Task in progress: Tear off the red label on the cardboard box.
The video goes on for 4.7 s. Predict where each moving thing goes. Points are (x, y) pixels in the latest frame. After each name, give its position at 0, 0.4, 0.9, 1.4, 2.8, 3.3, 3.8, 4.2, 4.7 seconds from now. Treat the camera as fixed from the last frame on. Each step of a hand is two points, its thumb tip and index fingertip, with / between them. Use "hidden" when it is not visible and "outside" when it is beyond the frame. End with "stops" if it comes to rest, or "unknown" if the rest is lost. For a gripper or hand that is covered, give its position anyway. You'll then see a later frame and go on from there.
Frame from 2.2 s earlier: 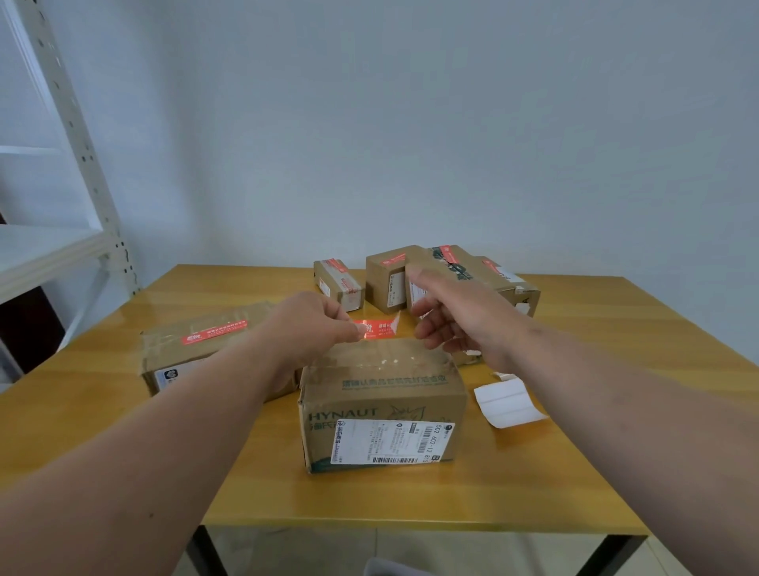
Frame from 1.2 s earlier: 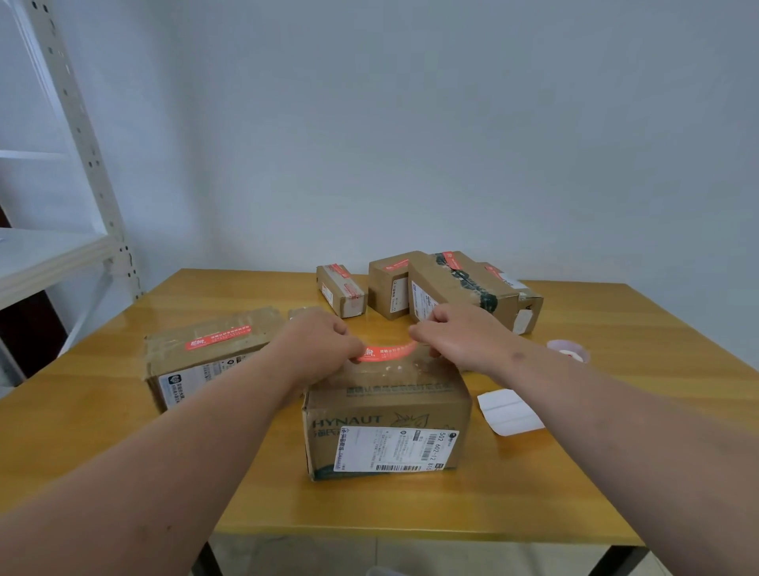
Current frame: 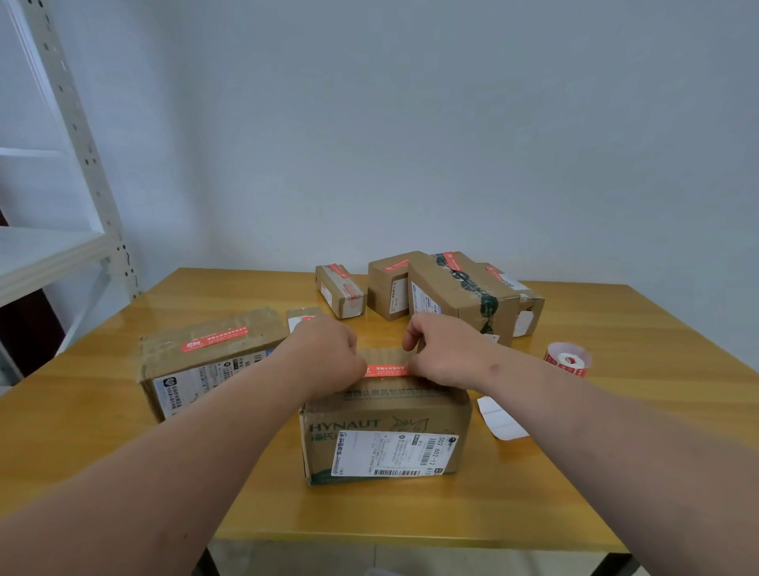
left hand: (357, 356)/(350, 367) (360, 356)/(351, 367) (360, 368)/(349, 351) (388, 370)/(366, 350) (368, 355)/(366, 348) (358, 372)/(365, 348) (381, 365)/(363, 349) (361, 372)/(365, 348) (343, 357)/(353, 343)
right hand: (405, 359)/(399, 346) (405, 360)/(399, 347) (408, 367)/(417, 329) (382, 373)/(410, 352) (401, 357)/(408, 354) (397, 375)/(405, 351) (396, 362)/(408, 351) (410, 368)/(405, 347) (419, 429)/(407, 343)

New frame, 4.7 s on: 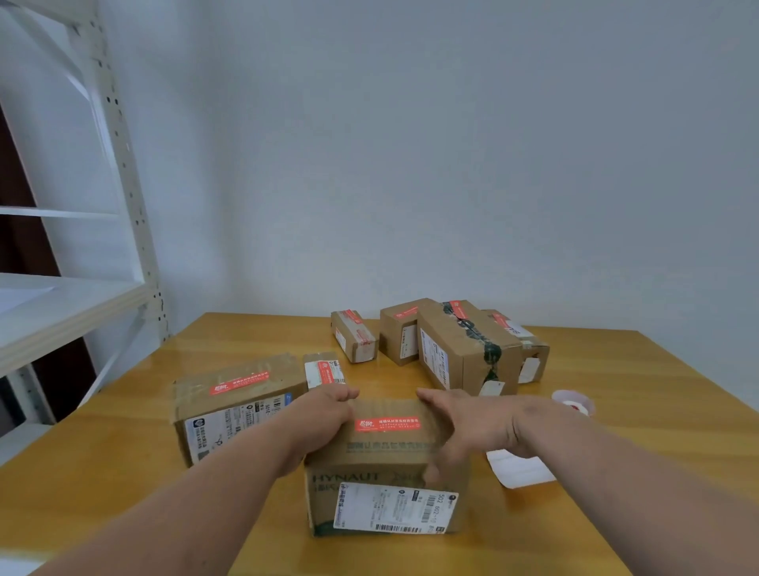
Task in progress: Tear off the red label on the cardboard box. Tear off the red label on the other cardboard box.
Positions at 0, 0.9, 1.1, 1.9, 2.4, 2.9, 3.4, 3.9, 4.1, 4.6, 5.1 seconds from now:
HYNAUT cardboard box: (388, 468) (306, 279) (293, 280) (315, 319) (314, 312) (317, 320) stops
small narrow cardboard box: (353, 336) (353, 336) (353, 336) (346, 321) (355, 302) (377, 382) (395, 462) stops
red label: (387, 424) (324, 249) (307, 254) (318, 296) (316, 290) (320, 300) stops
red label: (352, 316) hidden hidden (355, 314) (362, 291) (372, 362) (365, 442) stops
left hand: (354, 402)/(364, 388) (290, 275)/(271, 249) (282, 262)/(295, 265) (298, 300)/(298, 284) (304, 284)/(298, 268) (376, 360)/(364, 312) (355, 466)/(361, 422) (340, 459)/(339, 436) (331, 451)/(335, 441) (339, 435)/(334, 435) (337, 429)/(336, 442)
right hand: (424, 474)/(414, 389) (308, 274)/(340, 250) (291, 268)/(323, 258) (333, 341)/(350, 327) (357, 326)/(375, 304) (418, 404)/(402, 353) (418, 463)/(407, 427) (387, 467)/(388, 432) stops

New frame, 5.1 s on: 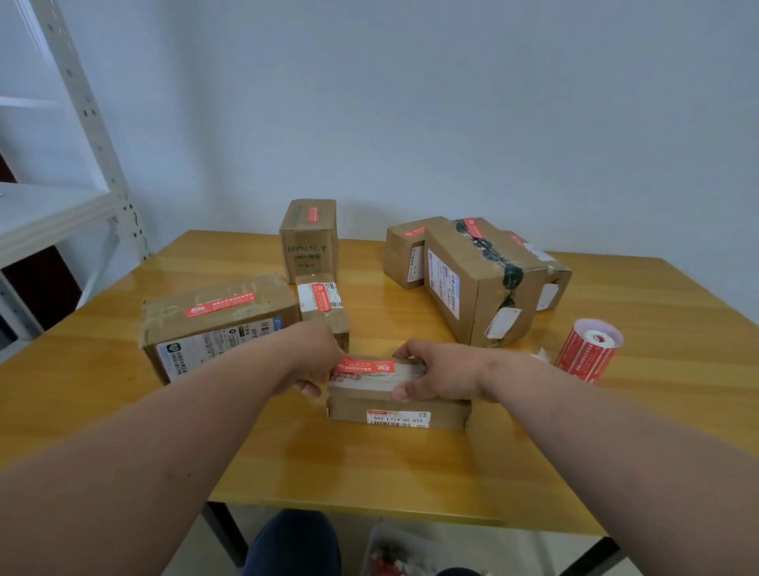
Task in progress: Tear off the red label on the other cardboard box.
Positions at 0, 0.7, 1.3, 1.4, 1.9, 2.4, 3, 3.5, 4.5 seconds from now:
red label: (364, 367) (368, 361) (372, 352) (363, 339) (371, 339) (392, 348) (393, 364) (393, 368) (394, 375)
left hand: (333, 356)/(333, 369) (346, 344)/(346, 352) (346, 337)/(350, 343) (342, 332)/(345, 334) (352, 327)/(352, 336) (366, 333)/(357, 343) (368, 348)/(358, 355) (370, 352)/(359, 357) (379, 379)/(374, 361)
right hand: (390, 396)/(391, 360) (390, 396)/(392, 358) (390, 392)/(396, 354) (390, 391)/(396, 356) (393, 286)/(410, 341) (417, 348)/(425, 358) (414, 360)/(431, 371) (413, 362)/(430, 372) (413, 381)/(414, 373)

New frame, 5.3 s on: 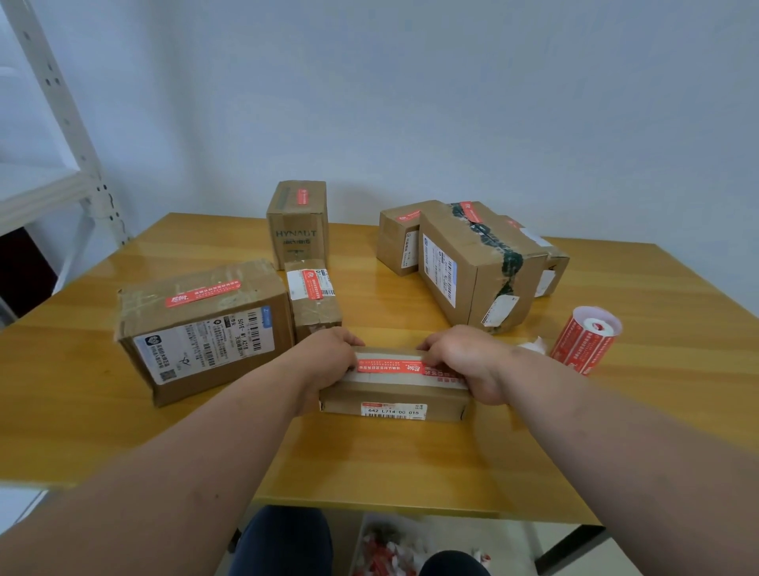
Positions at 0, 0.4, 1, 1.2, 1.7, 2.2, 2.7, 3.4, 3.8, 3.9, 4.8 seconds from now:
small narrow cardboard box: (394, 387) (394, 388) (395, 387) (395, 386) (395, 387) (396, 387) (406, 385) (398, 365) (399, 384) stops
red label: (389, 367) (385, 366) (390, 367) (389, 367) (388, 368) (395, 367) (404, 360) hidden hidden hidden hidden
left hand: (357, 359)/(367, 348) (372, 355)/(368, 349) (371, 364)/(370, 348) (361, 355)/(367, 346) (365, 371)/(371, 348) (359, 403)/(369, 339) (364, 384)/(387, 349) (338, 314)/(338, 350) (342, 346)/(339, 354) (342, 354)/(342, 346) (336, 360)/(346, 350)
right hand: (418, 361)/(408, 358) (389, 367)/(407, 366) (409, 369)/(409, 364) (407, 357)/(409, 362) (406, 371)/(404, 366) (421, 416)/(406, 345) (423, 400)/(415, 342) (419, 361)/(429, 327) (420, 354)/(441, 335) (410, 360)/(421, 326) (403, 401)/(398, 352)

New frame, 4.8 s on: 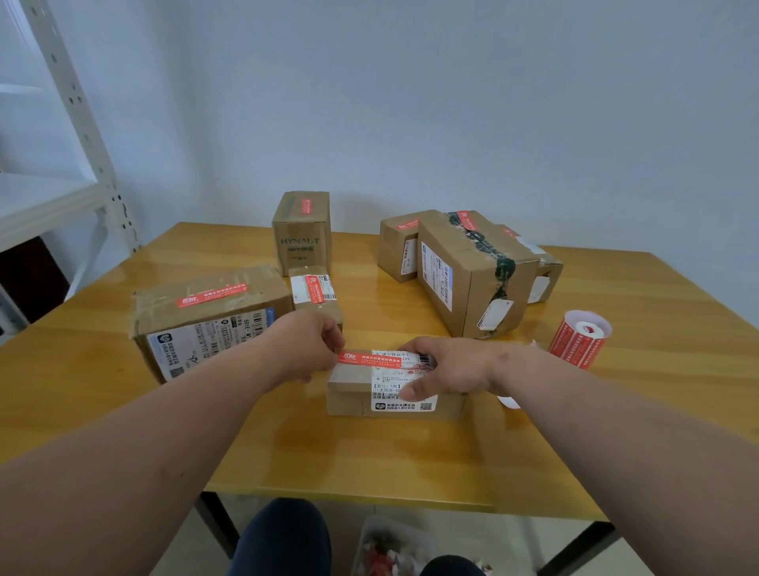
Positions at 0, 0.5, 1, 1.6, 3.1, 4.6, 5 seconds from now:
left hand: (336, 359)/(346, 350) (331, 371)/(345, 355) (336, 370)/(344, 355) (352, 357)/(354, 344) (337, 355)/(352, 345) (331, 340)/(355, 334) (356, 312)/(335, 339)

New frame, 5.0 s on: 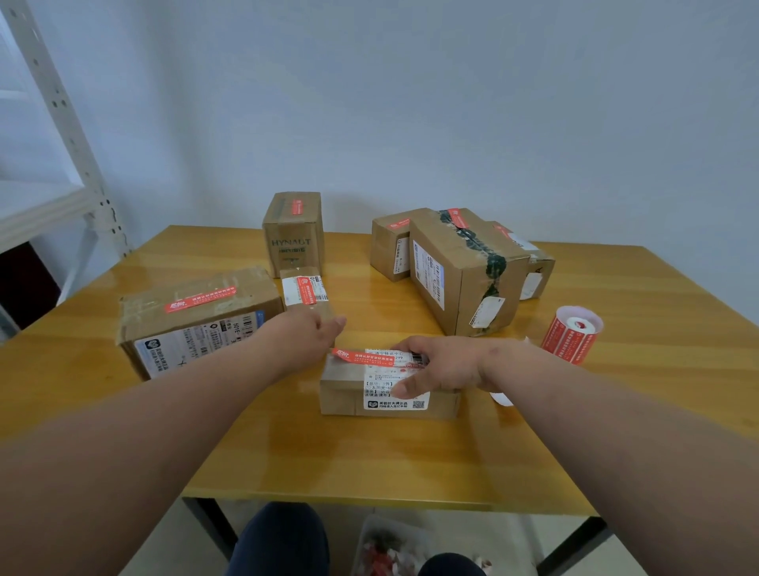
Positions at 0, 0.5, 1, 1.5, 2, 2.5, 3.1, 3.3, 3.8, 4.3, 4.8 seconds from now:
small narrow cardboard box: (389, 385) (389, 385) (388, 386) (389, 386) (394, 393) (402, 417) (400, 392) stops
red label: (364, 357) (366, 357) (367, 348) (370, 343) (369, 322) (373, 342) (367, 330) (373, 333) (399, 347) (398, 367) (396, 371)
left hand: (346, 312)/(327, 341) (342, 338)/(332, 349) (345, 326)/(341, 337) (350, 321)/(348, 331) (343, 311)/(343, 320) (348, 330)/(348, 339) (339, 321)/(339, 333) (345, 322)/(342, 336) (373, 338)/(366, 346) (374, 352)/(362, 358) (374, 355)/(357, 366)
right hand: (391, 395)/(388, 352) (392, 394)/(389, 354) (390, 396)/(387, 353) (390, 395)/(396, 342) (393, 361)/(393, 334) (404, 423)/(409, 394) (407, 422)/(397, 332) (408, 334)/(414, 329) (416, 344)/(430, 355) (413, 364)/(436, 375) (411, 364)/(434, 371)

